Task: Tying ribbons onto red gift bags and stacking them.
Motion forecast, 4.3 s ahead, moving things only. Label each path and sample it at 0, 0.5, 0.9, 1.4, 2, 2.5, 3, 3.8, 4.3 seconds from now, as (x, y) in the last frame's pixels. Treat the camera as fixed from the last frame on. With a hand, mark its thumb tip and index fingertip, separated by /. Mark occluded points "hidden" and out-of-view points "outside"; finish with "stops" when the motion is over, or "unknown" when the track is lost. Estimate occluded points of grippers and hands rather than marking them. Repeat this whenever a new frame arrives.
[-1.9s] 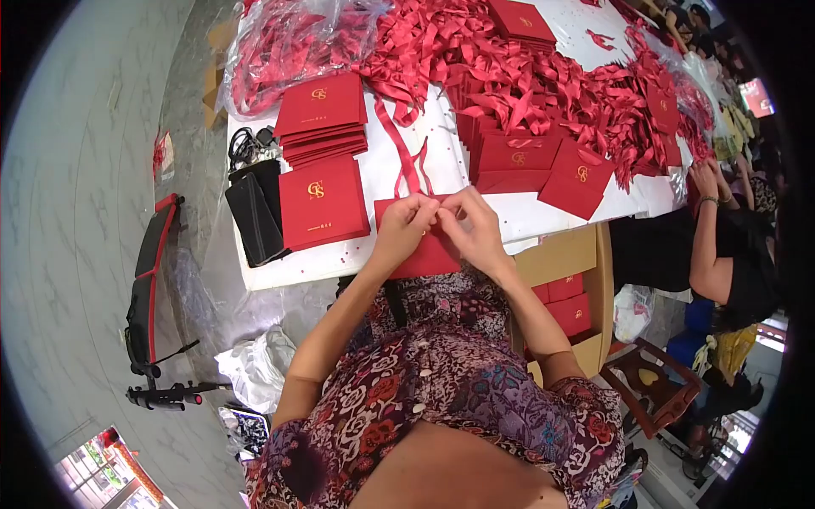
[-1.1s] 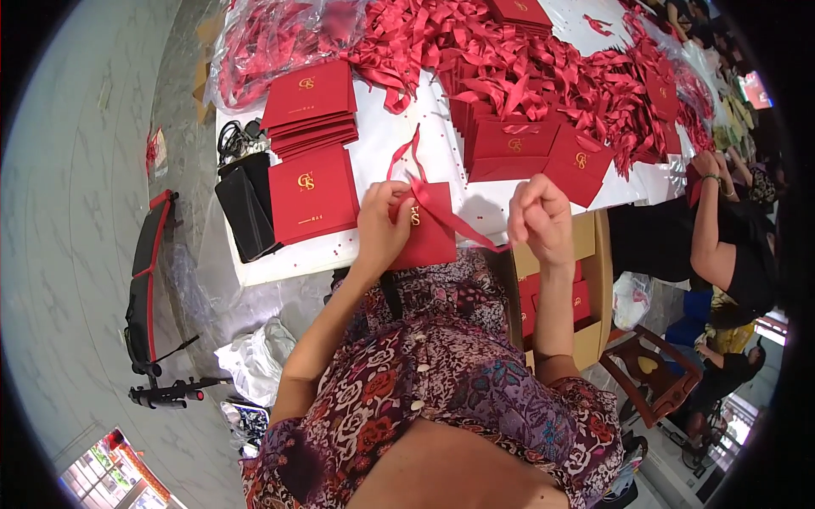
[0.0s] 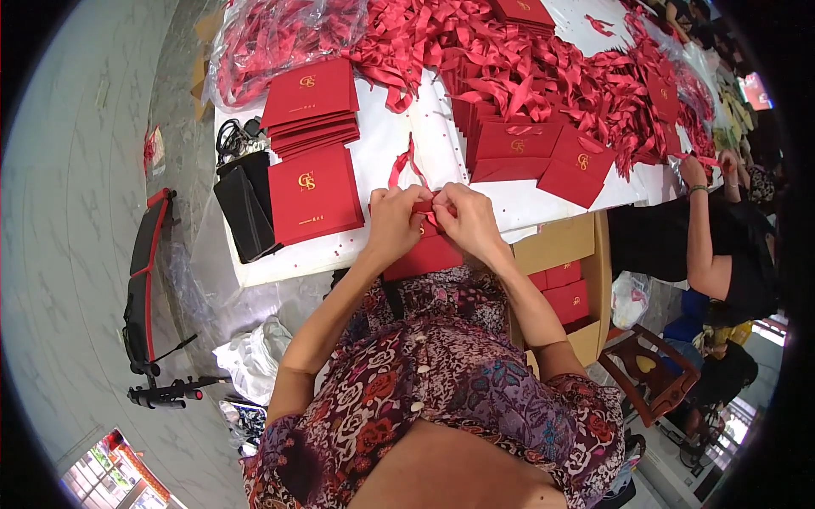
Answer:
red gift bag with ribbon handles: (419, 237) (424, 239) (419, 236) (418, 235) (420, 232) (415, 229) (412, 221) (416, 221) (420, 226)
left hand: (421, 216)/(427, 197) (427, 218)/(432, 197) (419, 210)/(425, 195) (431, 215)/(432, 204) (437, 221)/(441, 217) (423, 197)/(415, 189) (447, 217)/(448, 214) (411, 222)/(408, 211) (399, 211)/(392, 189)
right hand: (439, 205)/(444, 203) (444, 209)/(449, 206) (441, 209)/(449, 201) (446, 199)/(449, 196) (441, 212)/(437, 212) (449, 229)/(460, 218) (439, 189)/(443, 199) (419, 229)/(418, 218) (421, 205)/(424, 201)

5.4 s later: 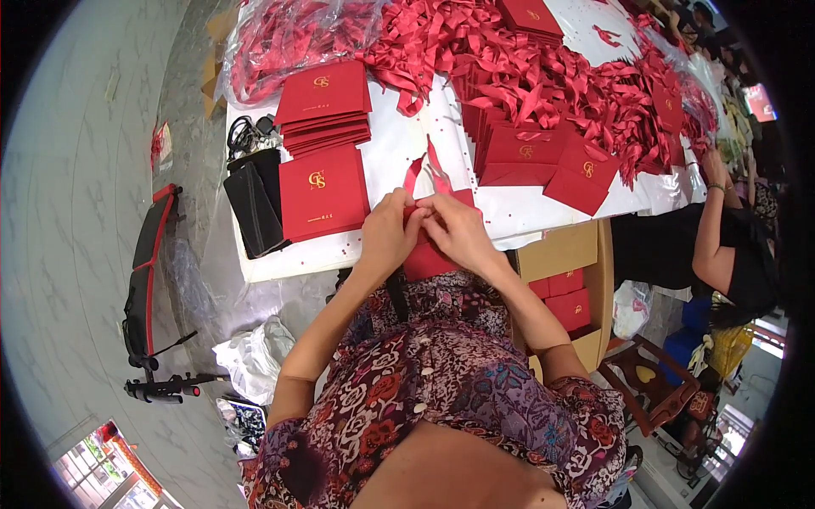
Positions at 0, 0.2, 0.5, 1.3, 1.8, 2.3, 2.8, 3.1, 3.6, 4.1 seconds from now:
red gift bag with ribbon handles: (430, 237) (433, 240) (437, 242) (437, 248) (437, 246) (447, 220) (460, 255) (457, 212) (520, 165) (522, 160)
left hand: (418, 209)/(409, 203) (422, 215)/(413, 209) (428, 226)/(421, 219) (422, 201)/(409, 191) (422, 185)/(418, 181) (419, 199)/(401, 178) (444, 247)/(434, 221) (426, 195)/(413, 177) (493, 161)/(474, 145) (494, 159)/(456, 128)
right hand: (426, 220)/(428, 213) (435, 203)/(433, 198) (428, 214)/(425, 215) (430, 188)/(443, 184) (429, 181)/(436, 183) (468, 172)/(468, 173) (483, 139)/(480, 140) (510, 150)/(505, 136) (546, 197)/(551, 188) (573, 177)/(603, 178)

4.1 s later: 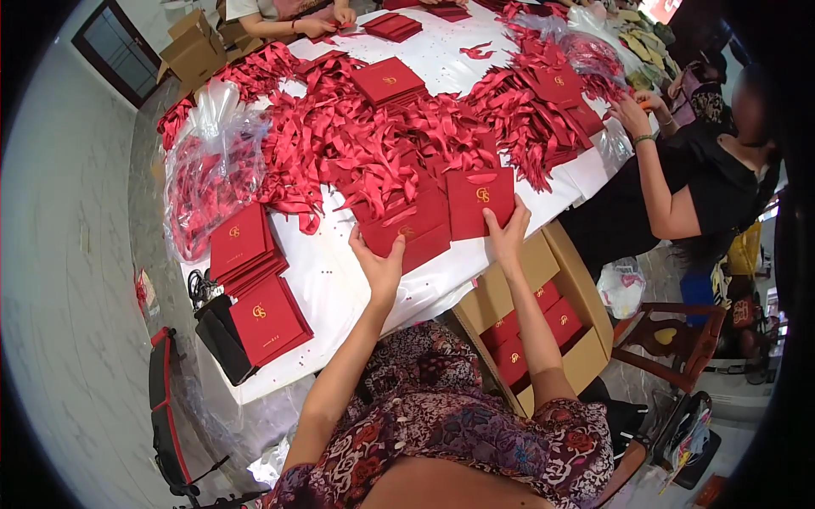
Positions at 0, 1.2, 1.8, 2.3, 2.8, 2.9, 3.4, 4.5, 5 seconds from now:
red gift bag with ribbon handles: (406, 234) (393, 224) (392, 223) (389, 223) (399, 222) (400, 222) (410, 222) stops
red gift bag with gold logo: (481, 202) (463, 189) (466, 185) (475, 183) hidden hidden hidden hidden hidden
stack of red gift bags with ribbons: (456, 153) (455, 164) (458, 165) (471, 166) (456, 204) (416, 236) (354, 287) (365, 277) (366, 281)
left hand: (401, 236)/(360, 222) (388, 227)/(351, 218) (390, 228)/(351, 219) (390, 226)/(351, 219) (379, 232)/(343, 224) (342, 245)/(327, 234) (284, 274)/(295, 247) (363, 299)/(310, 267) (346, 303)/(313, 271)
right hand: (486, 211)/(517, 194) (461, 172)/(472, 151) (463, 165)/(465, 158) (479, 162)/(482, 152) (480, 227)/(482, 197) (455, 255)/(454, 224) (390, 295)/(376, 269) (393, 282)/(409, 224) (394, 285)/(413, 246)

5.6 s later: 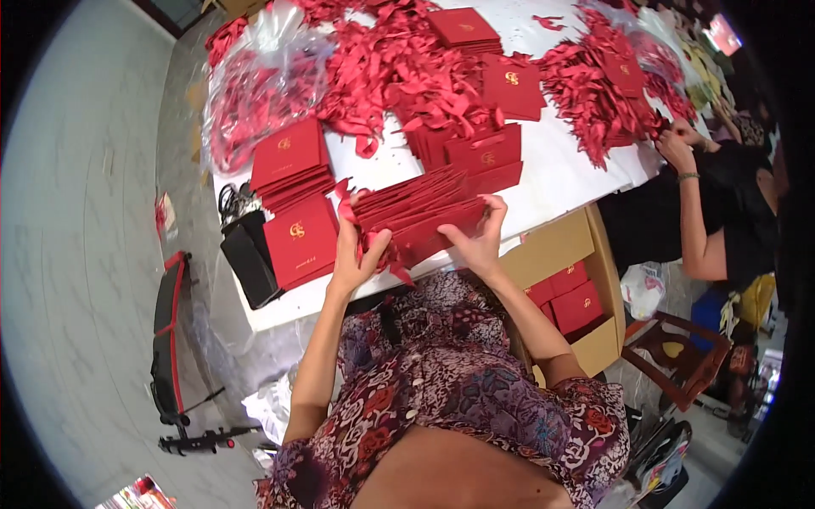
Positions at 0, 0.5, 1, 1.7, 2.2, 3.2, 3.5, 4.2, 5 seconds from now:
stack of red gift bags with ribbons: (418, 216) (414, 226) (416, 229) (413, 233) (410, 235) (412, 238) (412, 236) (407, 233) (406, 231)
left hand: (387, 231)/(361, 194) (381, 228)/(359, 197) (374, 237)/(362, 201) (373, 239)/(367, 206) (373, 231)/(367, 205) (379, 216)/(377, 206) (380, 219)/(382, 210) (405, 269)/(381, 214) (396, 261)/(382, 206)
right hand: (438, 228)/(479, 196) (440, 253)/(467, 223) (439, 245)/(469, 209) (426, 258)/(458, 218) (422, 260)/(457, 208) (440, 268)/(457, 224) (426, 249)/(455, 200) (424, 245)/(446, 197) (423, 243)/(460, 195)

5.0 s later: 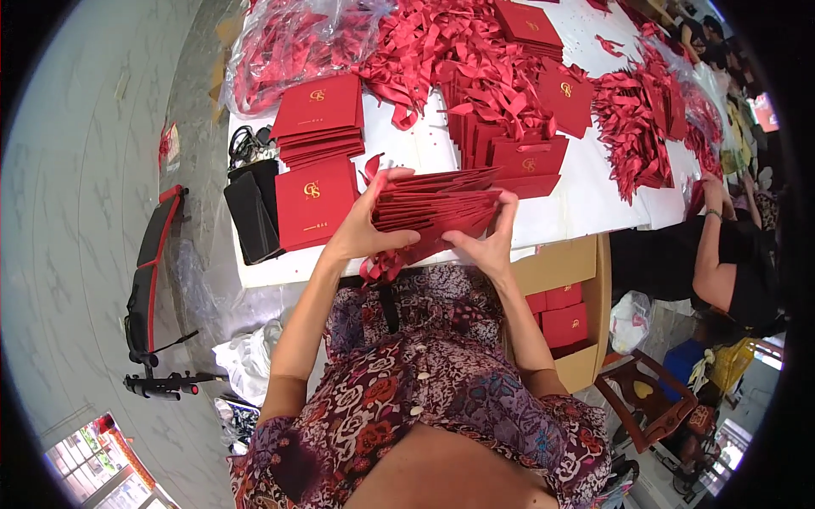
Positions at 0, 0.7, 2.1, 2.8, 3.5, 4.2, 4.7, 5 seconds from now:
stack of red gift bags with ribbons: (434, 213) (426, 223) (428, 233) (436, 222) stops
left hand: (418, 242)/(416, 181) (396, 185)/(415, 184) (411, 260)/(388, 176) (425, 263)/(394, 170) (424, 265)/(414, 186) (422, 248)/(409, 194) stops
right hand: (447, 228)/(495, 190) (438, 250)/(462, 216) (490, 212)/(455, 210) (440, 260)/(476, 200) (443, 251)/(480, 215) (438, 255)/(497, 193) (473, 248)/(492, 233) (477, 242)/(498, 226)

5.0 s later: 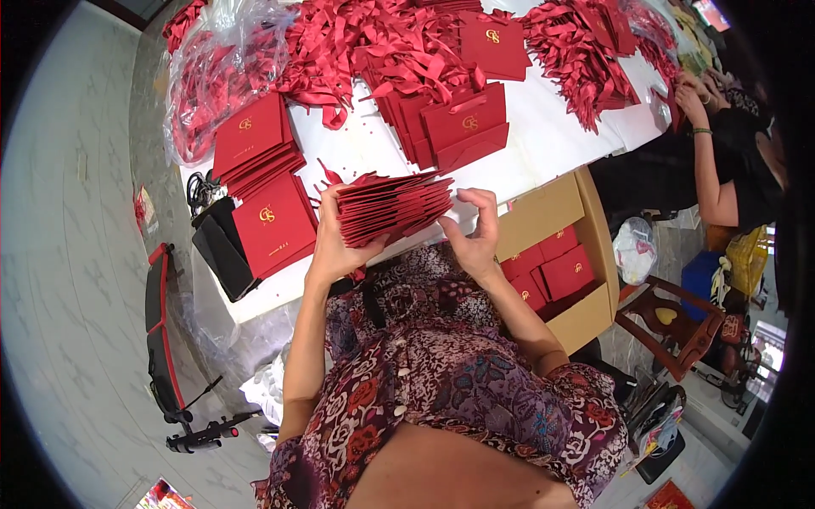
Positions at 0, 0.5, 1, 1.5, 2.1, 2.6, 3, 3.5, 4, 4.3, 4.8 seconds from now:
red gift bag with ribbon handles: (466, 126) (466, 126) (466, 126) (469, 129) (435, 148) (383, 182) hidden hidden hidden hidden hidden
stack of red gift bags with ribbons: (393, 209) (393, 208) (395, 212) (394, 217) (398, 217) (394, 215) (395, 207) (393, 206) (394, 199) (405, 196) (398, 192)
left hand: (385, 238)/(354, 188) (385, 236)/(354, 187) (381, 242)/(355, 193) (377, 248)/(359, 196) (379, 248)/(363, 197) (390, 249)/(351, 180) (390, 247)/(346, 169) (384, 237)/(344, 168) (391, 233)/(341, 162) (399, 225)/(343, 153) (394, 211)/(353, 172)
right hand: (439, 218)/(455, 195) (439, 218)/(451, 194) (438, 222)/(444, 173) (486, 134)/(509, 113) (469, 154)/(474, 131) (404, 192)/(402, 169) (421, 180)/(398, 172) (446, 186)/(405, 163) (450, 177)/(425, 161) (472, 169)/(432, 149) (411, 209)/(424, 158)

